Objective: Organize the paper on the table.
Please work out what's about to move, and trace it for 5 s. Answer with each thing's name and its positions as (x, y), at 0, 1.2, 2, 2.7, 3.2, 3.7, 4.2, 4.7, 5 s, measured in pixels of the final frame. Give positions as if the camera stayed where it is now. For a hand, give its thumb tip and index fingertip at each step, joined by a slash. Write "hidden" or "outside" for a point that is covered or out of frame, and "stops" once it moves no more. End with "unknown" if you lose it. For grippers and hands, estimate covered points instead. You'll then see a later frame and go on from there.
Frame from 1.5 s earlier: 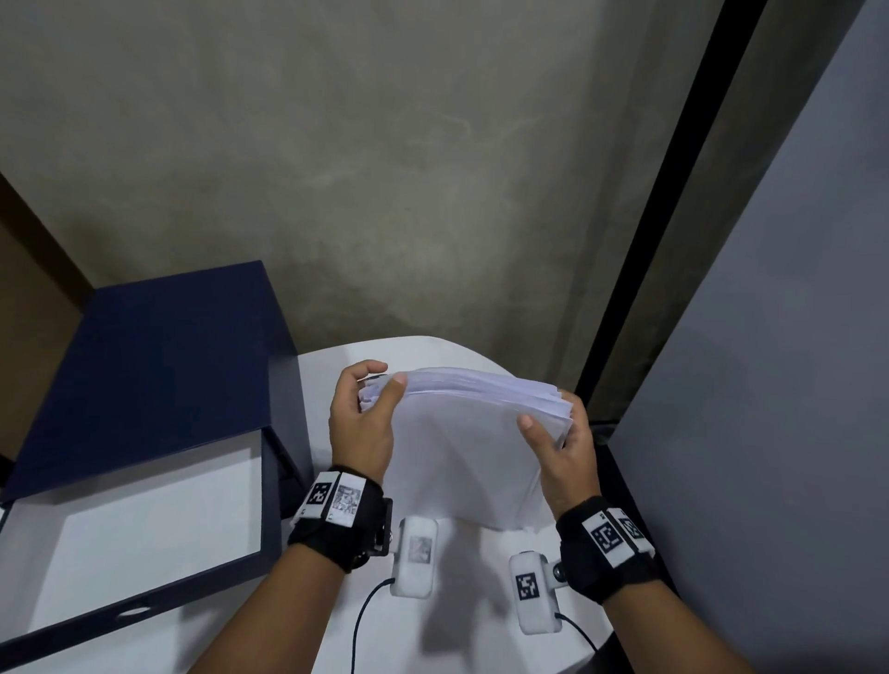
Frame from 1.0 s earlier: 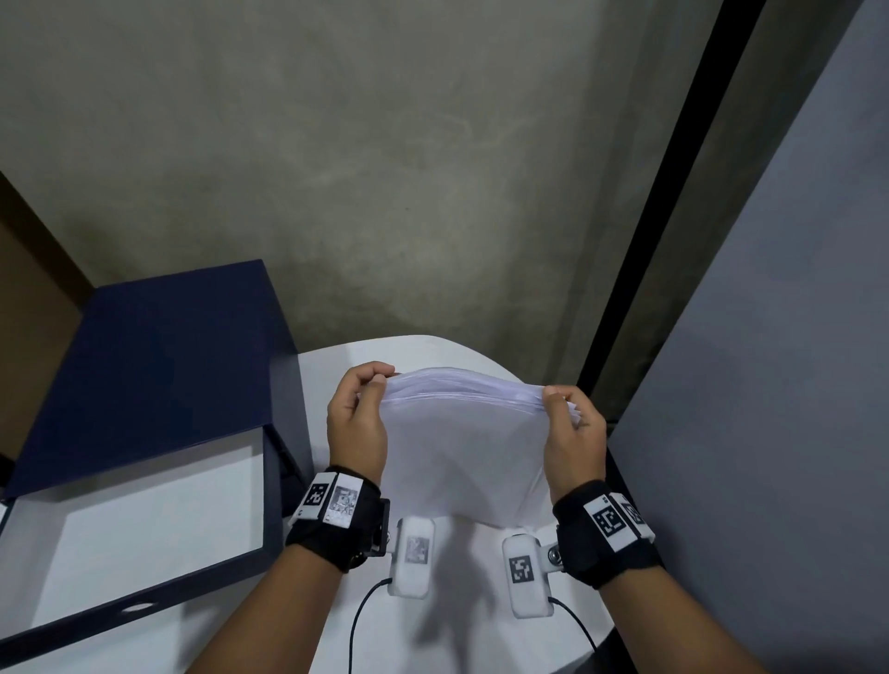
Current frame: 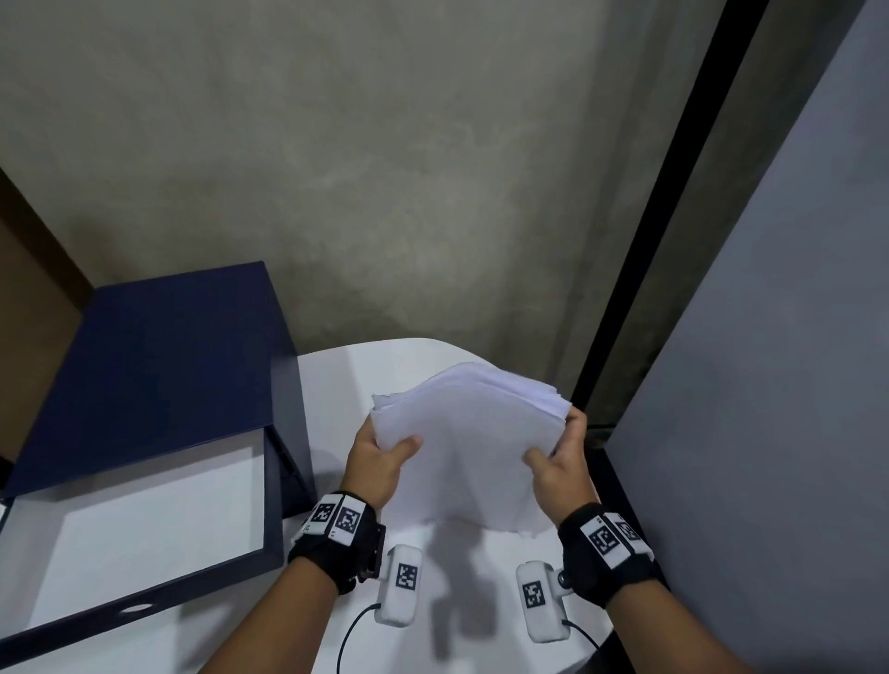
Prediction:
stack of white paper: (467, 449) (497, 446) (485, 480) (484, 478) (484, 477) (480, 450) (486, 417) (472, 463) (468, 455)
left hand: (424, 442)/(413, 413) (400, 442)/(397, 418) (396, 443)/(390, 440) (380, 437)/(392, 439) (396, 478)/(384, 443) (447, 420)/(473, 401) (426, 400)/(404, 380) (412, 437)/(387, 409) (408, 429)/(391, 406)
right hand: (528, 451)/(544, 411) (589, 452)/(597, 424) (583, 446)/(592, 452) (588, 445)/(592, 447) (588, 442)/(590, 451) (498, 438)/(488, 422) (537, 404)/(537, 390) (531, 450)/(543, 421) (530, 461)/(548, 420)

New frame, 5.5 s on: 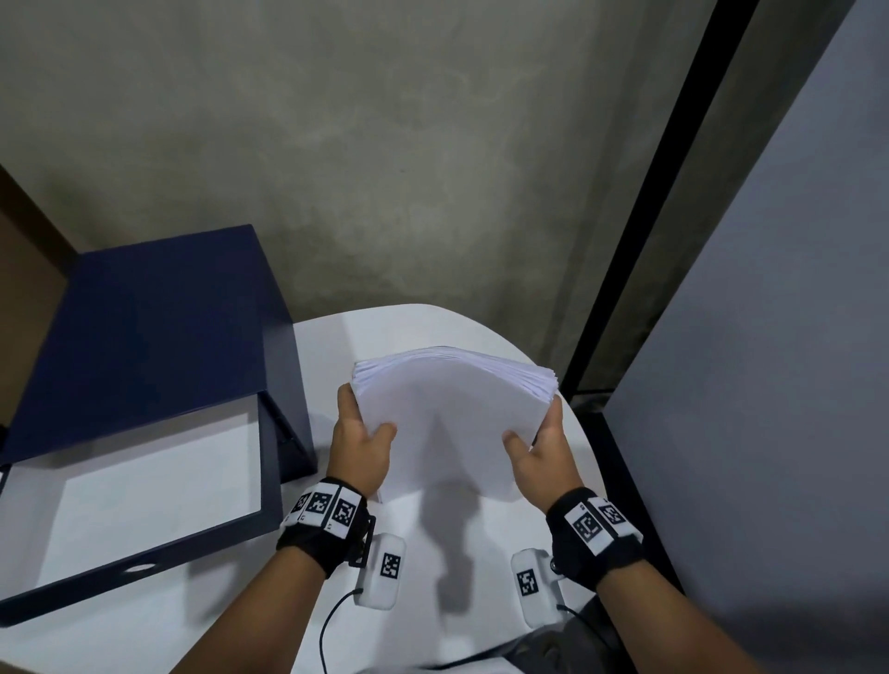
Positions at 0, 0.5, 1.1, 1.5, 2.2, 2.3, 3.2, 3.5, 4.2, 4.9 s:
stack of white paper: (450, 420) (451, 420) (453, 433) (452, 431) (454, 430) (455, 434) (450, 417) (451, 421) (452, 428) (502, 429)
left hand: (388, 421)/(370, 383) (387, 398)/(386, 371) (385, 411)/(377, 369) (379, 367)/(390, 358) (400, 391)/(380, 366) (404, 411)/(382, 376) (390, 408)/(370, 373) (385, 406)/(376, 372) (397, 408)/(394, 385) (397, 401)/(368, 385)
right hand: (512, 431)/(520, 401) (517, 404)/(525, 384) (529, 424)/(538, 380) (524, 391)/(537, 369) (513, 413)/(537, 376) (515, 418)/(531, 386) (512, 407)/(522, 383) (512, 403)/(522, 378) (479, 395)/(483, 324) (594, 389)/(592, 365)

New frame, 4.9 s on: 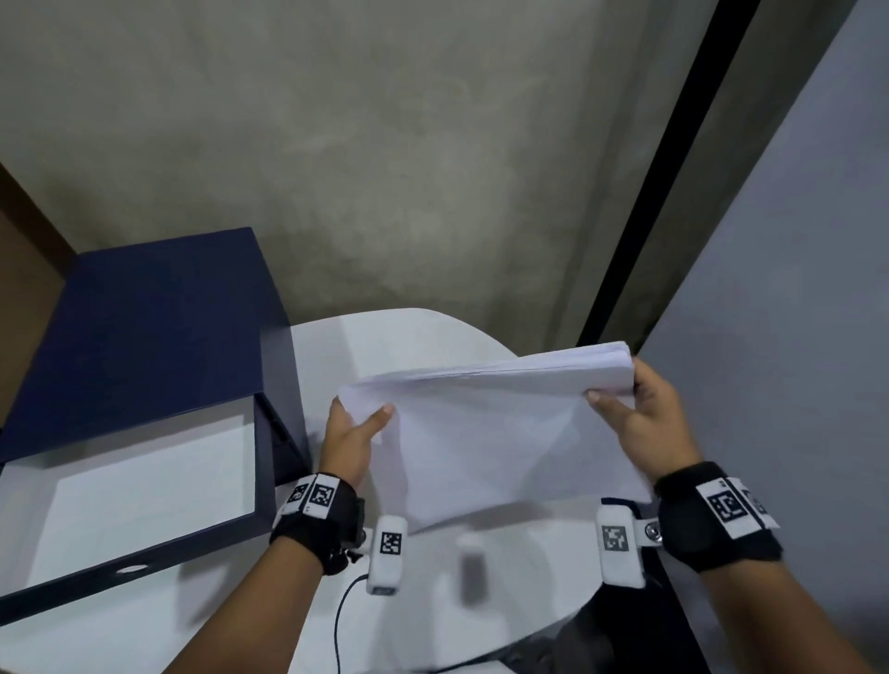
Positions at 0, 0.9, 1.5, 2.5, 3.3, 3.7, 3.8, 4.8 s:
stack of white paper: (497, 434) (464, 450) (460, 447) (455, 401) (455, 424) (455, 415) (455, 413) (450, 423)
left hand: (393, 404)/(364, 387) (370, 412)/(365, 420) (366, 410)/(365, 415) (395, 361)/(328, 318) (395, 394)/(371, 368) (394, 379)/(370, 359) (394, 384)/(371, 358) (382, 357)/(379, 352)
right hand: (588, 394)/(587, 371) (551, 429)/(567, 429) (556, 419)/(564, 422) (507, 373)/(503, 354) (510, 407)/(529, 372) (515, 388)/(536, 360) (515, 394)/(531, 364) (514, 365)/(524, 365)

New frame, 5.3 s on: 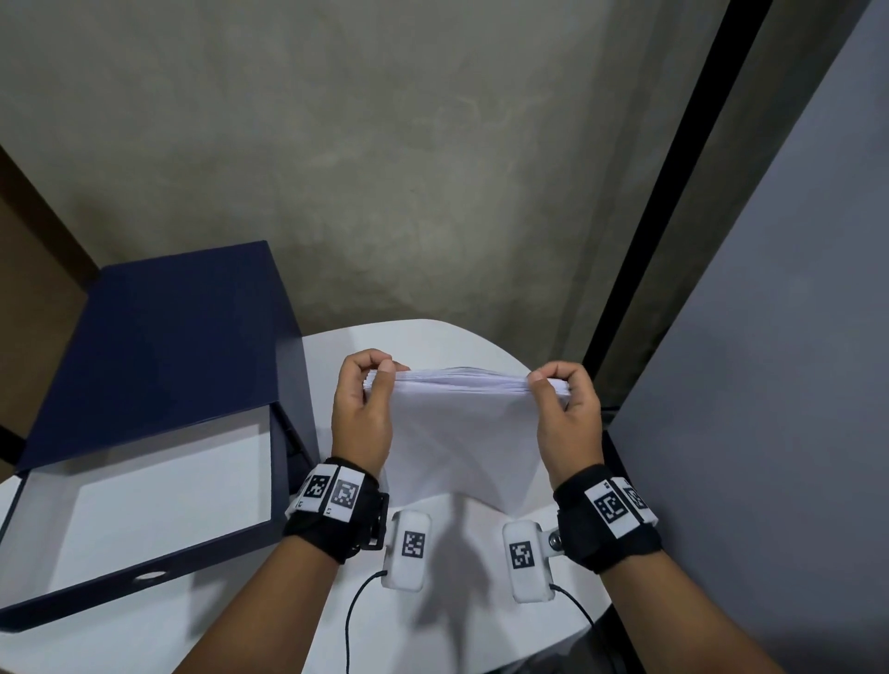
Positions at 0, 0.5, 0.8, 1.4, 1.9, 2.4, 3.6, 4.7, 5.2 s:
stack of white paper: (463, 434) (452, 437) (474, 418) (458, 427) (461, 440) (461, 427) (456, 429) (458, 420) (454, 431)
left hand: (392, 365)/(391, 361) (418, 406)/(403, 387) (411, 384)/(405, 374) (417, 400)/(403, 380) (412, 398)/(397, 377) (416, 397)/(389, 377) (408, 413)/(389, 385) (400, 411)/(386, 388) (397, 440)/(386, 407)
right hand: (535, 376)/(537, 379) (494, 369)/(503, 335) (374, 441)/(379, 371) (470, 419)/(478, 348) (519, 402)/(530, 373) (518, 398)/(527, 379) (515, 410)/(534, 376) (511, 402)/(530, 377) (511, 427)/(521, 396)

